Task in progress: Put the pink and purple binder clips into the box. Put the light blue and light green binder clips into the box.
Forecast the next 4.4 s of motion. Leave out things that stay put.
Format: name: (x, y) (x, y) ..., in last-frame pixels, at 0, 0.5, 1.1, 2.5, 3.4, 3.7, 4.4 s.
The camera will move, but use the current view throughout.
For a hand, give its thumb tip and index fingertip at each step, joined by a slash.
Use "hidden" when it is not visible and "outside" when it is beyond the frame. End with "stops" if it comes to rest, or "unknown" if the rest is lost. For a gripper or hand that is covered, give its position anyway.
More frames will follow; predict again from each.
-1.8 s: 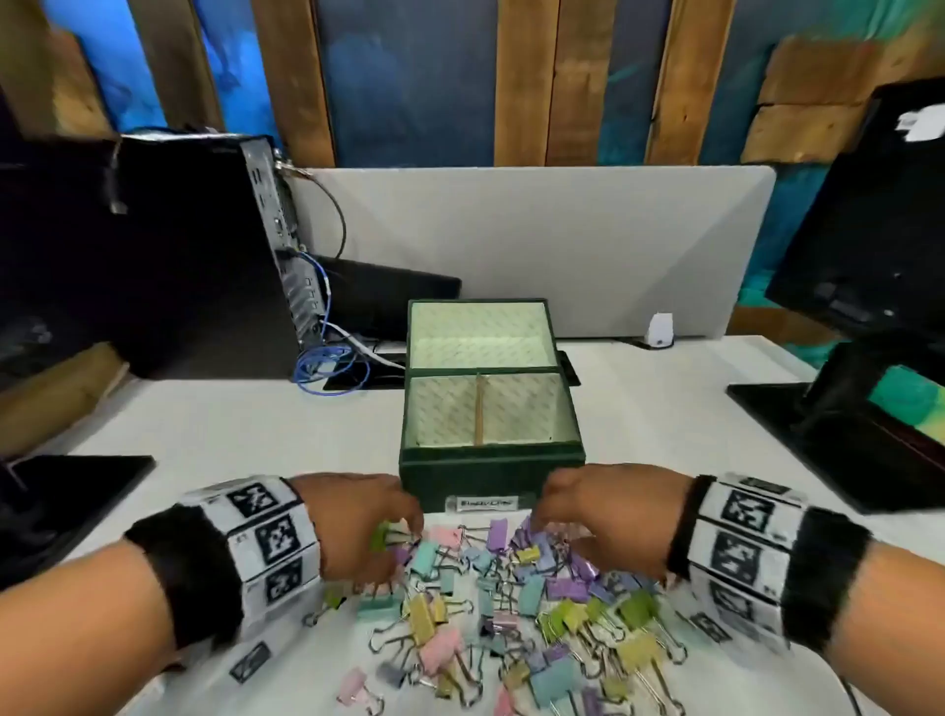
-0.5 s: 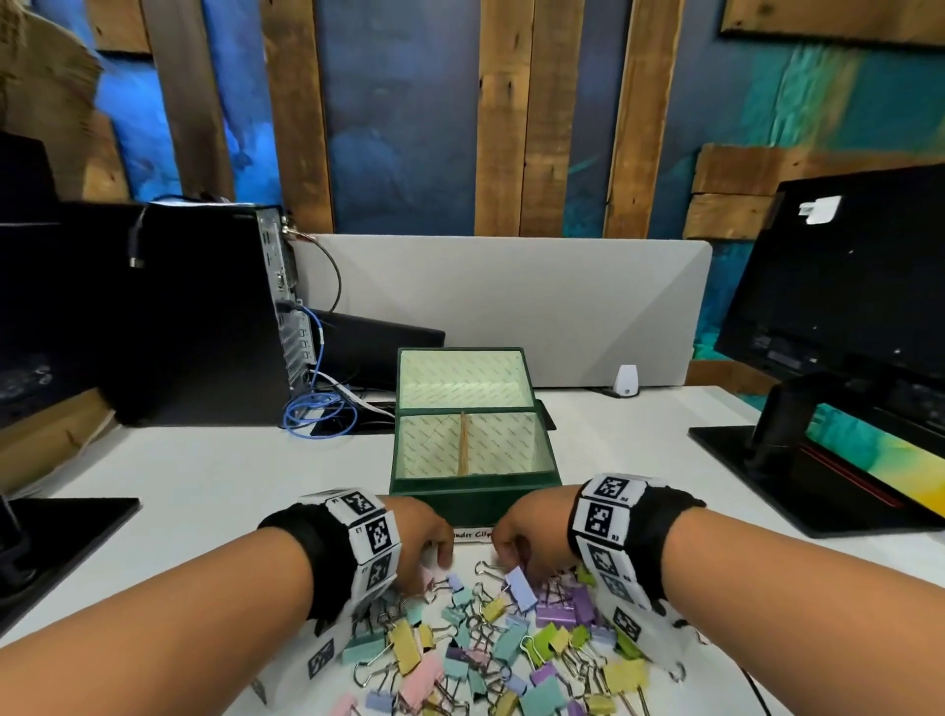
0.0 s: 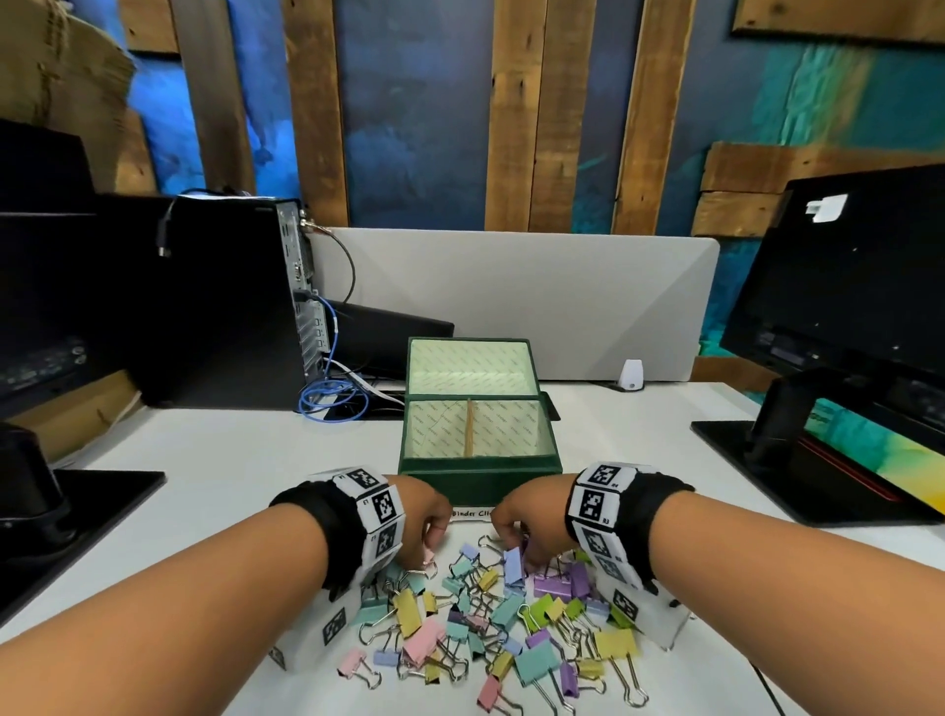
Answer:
large purple binder clip: (552, 586) (552, 586) (552, 586) (571, 583) (469, 401) (442, 445) hidden
pale pink binder clip: (428, 554) (431, 507) hidden (499, 478) hidden hidden hidden
light blue binder clip: (512, 565) (512, 565) (512, 565) (527, 485) hidden hidden hidden
left hand: (427, 556)/(438, 545) (442, 527)/(453, 519) (478, 494)/(500, 516) (517, 498)/(536, 470) (421, 444)/(429, 391) (379, 448)/(398, 419) (410, 576)/(432, 564)
right hand: (528, 565)/(514, 546) (522, 549)/(507, 554) (587, 503)/(568, 512) (576, 586)/(547, 566) (474, 398)/(486, 390) (456, 432)/(439, 415) (507, 637)/(480, 621)

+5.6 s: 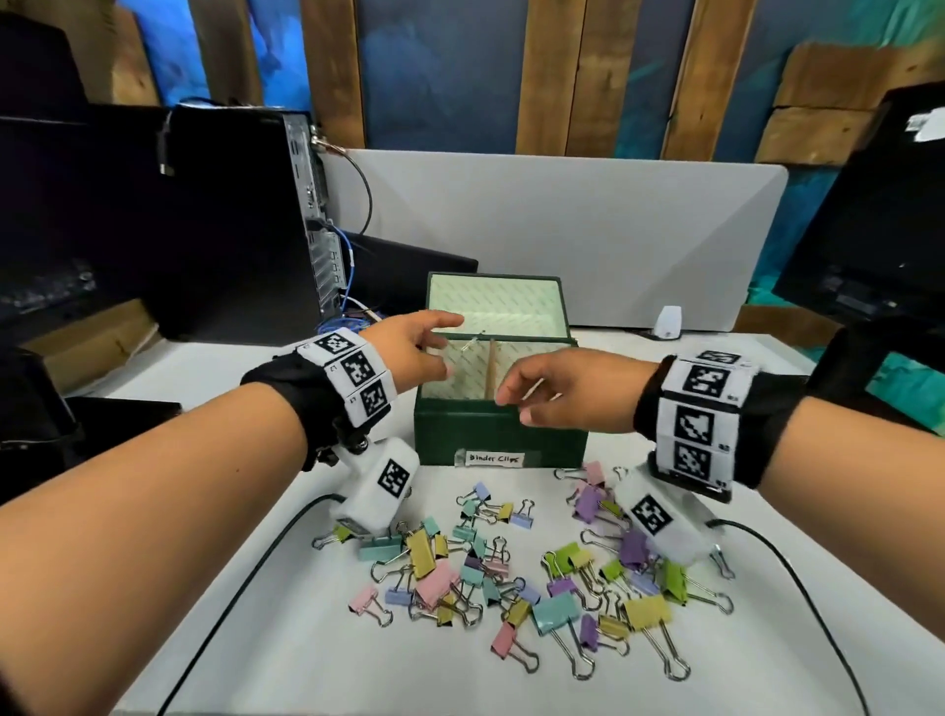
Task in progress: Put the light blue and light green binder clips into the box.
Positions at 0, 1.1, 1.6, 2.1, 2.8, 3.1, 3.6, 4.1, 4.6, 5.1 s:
large pink binder clip: (437, 583) (437, 583) (467, 607) (457, 499) (446, 384) (442, 345) hidden hidden hidden hidden
large teal binder clip: (557, 613) (559, 593) hidden hidden hidden hidden hidden hidden hidden hidden
large yellow binder clip: (647, 613) (647, 613) (647, 613) (645, 611) (565, 461) (536, 407) (494, 328) hidden hidden hidden
large yellow binder clip: (421, 554) (421, 554) (421, 554) (421, 554) (421, 554) (421, 554) (421, 554) (441, 534) (446, 410) hidden
lime green binder clip: (561, 559) (561, 559) (561, 559) (561, 559) (561, 559) (561, 559) (561, 559) (561, 559) (561, 559) (543, 544)
left hand: (450, 375)/(466, 327) (431, 607)/(477, 554) (476, 624)/(515, 600) (467, 575)/(483, 561) (455, 399)/(453, 388) (455, 345)/(447, 340) (442, 482)/(453, 459) (447, 564)/(457, 526) (455, 435)/(464, 410) (465, 386)/(465, 350)
right hand: (514, 415)/(493, 405) (565, 623)/(513, 587) (589, 511)/(601, 503) (645, 637)/(624, 601) (608, 618)/(613, 582) (581, 498)/(577, 482) (490, 346)/(489, 317) (473, 359)/(473, 328) (568, 547)/(536, 535) (530, 566)/(527, 536)

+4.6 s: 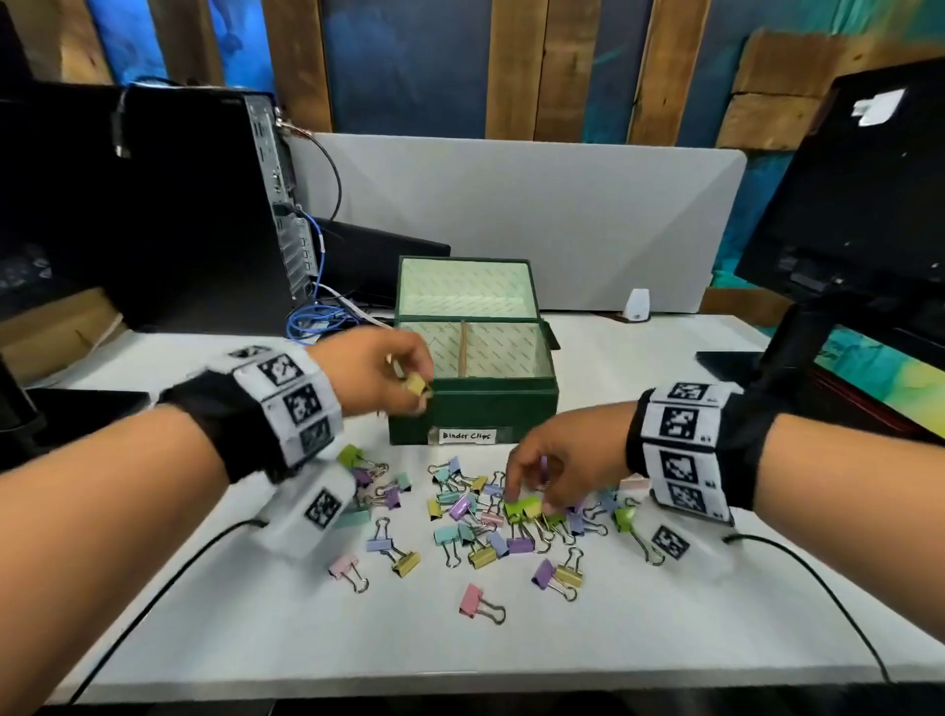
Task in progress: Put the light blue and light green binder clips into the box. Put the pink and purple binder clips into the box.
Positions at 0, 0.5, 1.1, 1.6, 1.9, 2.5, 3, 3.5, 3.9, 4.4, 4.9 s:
large teal binder clip: (353, 517) (353, 517) (353, 517) (361, 514) (361, 513) (406, 366) (435, 364) stops
lime green binder clip: (521, 508) (510, 508) (507, 494) (504, 320) (455, 301) hidden hidden hidden hidden hidden hidden
large purple binder clip: (543, 466) (543, 466) (543, 466) (543, 466) (543, 466) (543, 466) (543, 466) (537, 482) (480, 418) (407, 334) hidden
large purple binder clip: (569, 498) (569, 498) (569, 498) (569, 498) (569, 498) (569, 498) (577, 496) (598, 502) (562, 426) (520, 338) hidden
left hand: (426, 410)/(434, 386) (436, 365)/(436, 330) (329, 528)/(376, 508) (343, 526)/(391, 504) (355, 526)/(377, 508) (391, 369)/(404, 354) (467, 338)/(462, 323) (540, 484)/(549, 449) (532, 488)/(542, 463) (411, 346)/(420, 331) (421, 353)/(430, 324)
right hand: (536, 512)/(507, 503) (500, 533)/(498, 506) (505, 503)/(486, 488) (491, 337)/(490, 323) (443, 316)/(442, 297) (566, 457)/(549, 456) (567, 521)/(546, 502) (577, 511)/(565, 489) (598, 420)/(590, 435) (504, 332)/(506, 329) (500, 375)/(491, 366)

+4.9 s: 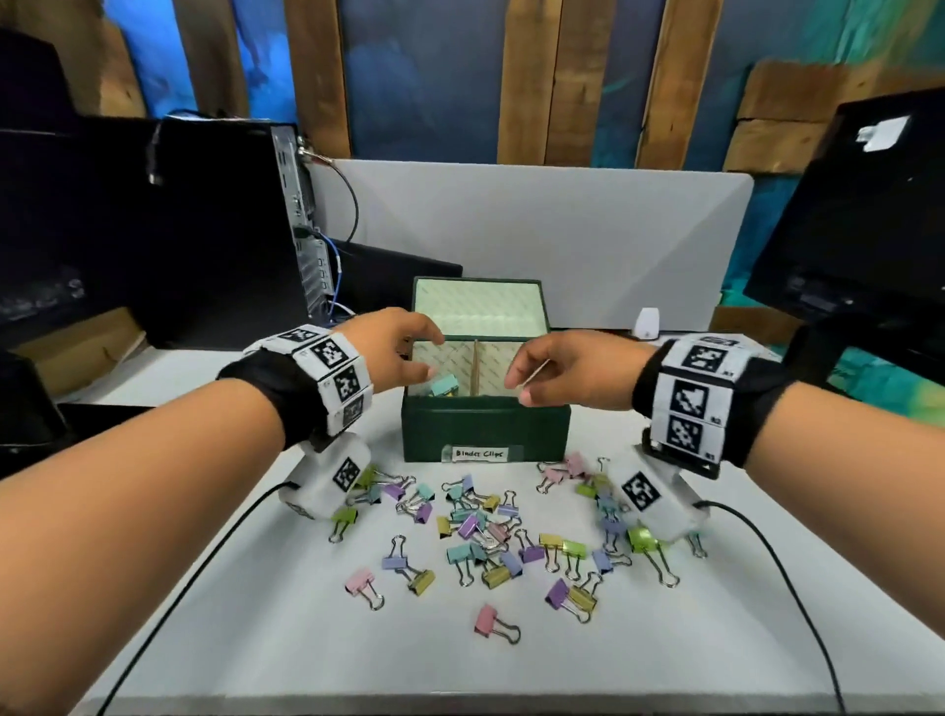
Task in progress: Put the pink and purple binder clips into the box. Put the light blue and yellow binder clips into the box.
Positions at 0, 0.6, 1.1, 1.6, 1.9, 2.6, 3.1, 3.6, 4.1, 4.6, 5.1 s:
left hand: (436, 372)/(444, 344) (379, 599)/(408, 496) (418, 558)/(444, 500) (420, 541)/(438, 520) (404, 538)/(422, 524) (400, 524)/(419, 520) (406, 496)/(427, 491) (517, 348)/(532, 344) (480, 409)/(493, 412) (463, 536)/(454, 460) (462, 612)/(489, 508)
right hand: (513, 394)/(505, 386) (467, 545)/(439, 474) (484, 578)/(448, 510) (496, 543)/(476, 531) (499, 511)/(487, 513) (506, 519)/(488, 515) (516, 358)/(496, 346) (566, 452)/(544, 448) (554, 485)/(529, 480) (536, 536)/(494, 508) (531, 584)/(494, 517)

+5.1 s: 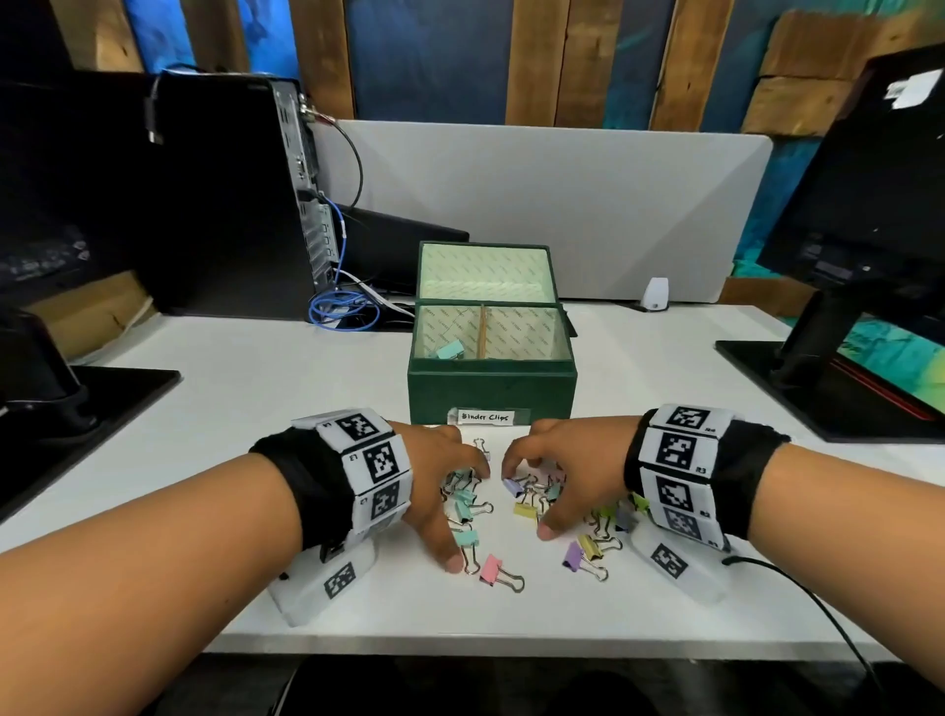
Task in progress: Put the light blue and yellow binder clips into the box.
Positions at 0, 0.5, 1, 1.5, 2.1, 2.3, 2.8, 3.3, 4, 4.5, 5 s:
lime green binder clip: (379, 431) (379, 431) (379, 431) (379, 431) (379, 431) (379, 431) (379, 431) (378, 438) (377, 445) (416, 344) hidden
left hand: (467, 562)/(494, 467) (451, 515)/(476, 482) (444, 503)/(467, 489) (439, 494)/(464, 491) (441, 466)/(458, 455) (477, 389)/(490, 373) (514, 323)/(530, 295) (409, 447)/(424, 427) (374, 460)/(398, 438) (428, 364)/(439, 336) (451, 355)/(447, 329)
right hand: (535, 538)/(499, 476) (533, 512)/(492, 483) (531, 494)/(490, 487) (537, 498)/(515, 487) (513, 501)/(515, 486) (526, 493)/(529, 480) (542, 470)/(530, 467) (539, 317)/(527, 316) (585, 442)/(547, 425) (586, 459)/(575, 440) (598, 461)/(575, 435)

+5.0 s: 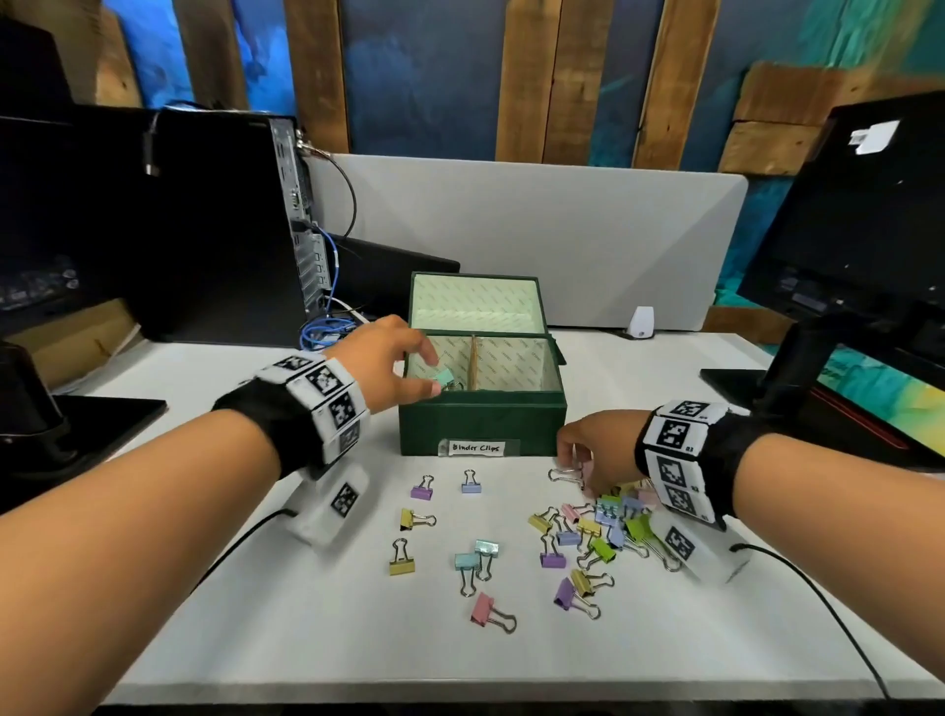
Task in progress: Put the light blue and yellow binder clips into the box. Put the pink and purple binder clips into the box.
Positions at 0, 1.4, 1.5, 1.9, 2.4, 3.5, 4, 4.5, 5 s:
small pink binder clip: (483, 610) (483, 610) (483, 610) (483, 610) (460, 556) hidden hidden hidden hidden
small purple binder clip: (565, 593) (566, 593) (566, 593) (536, 558) (527, 546) (547, 522) (519, 328) hidden hidden
left hand: (442, 387)/(438, 361) (424, 561)/(458, 471) (421, 559)/(445, 464) (473, 600)/(488, 508) (471, 577)/(507, 525) (463, 535)/(502, 516) (455, 502)/(472, 497) (512, 348)/(518, 336) (488, 429)/(497, 408)
right hand: (588, 493)/(565, 466) (550, 605)/(492, 528) (561, 618)/(494, 538) (527, 571)/(496, 541) (528, 559)/(497, 543) (557, 531)/(537, 529) (519, 334)/(509, 332) (547, 429)/(533, 421) (613, 573)/(577, 539)

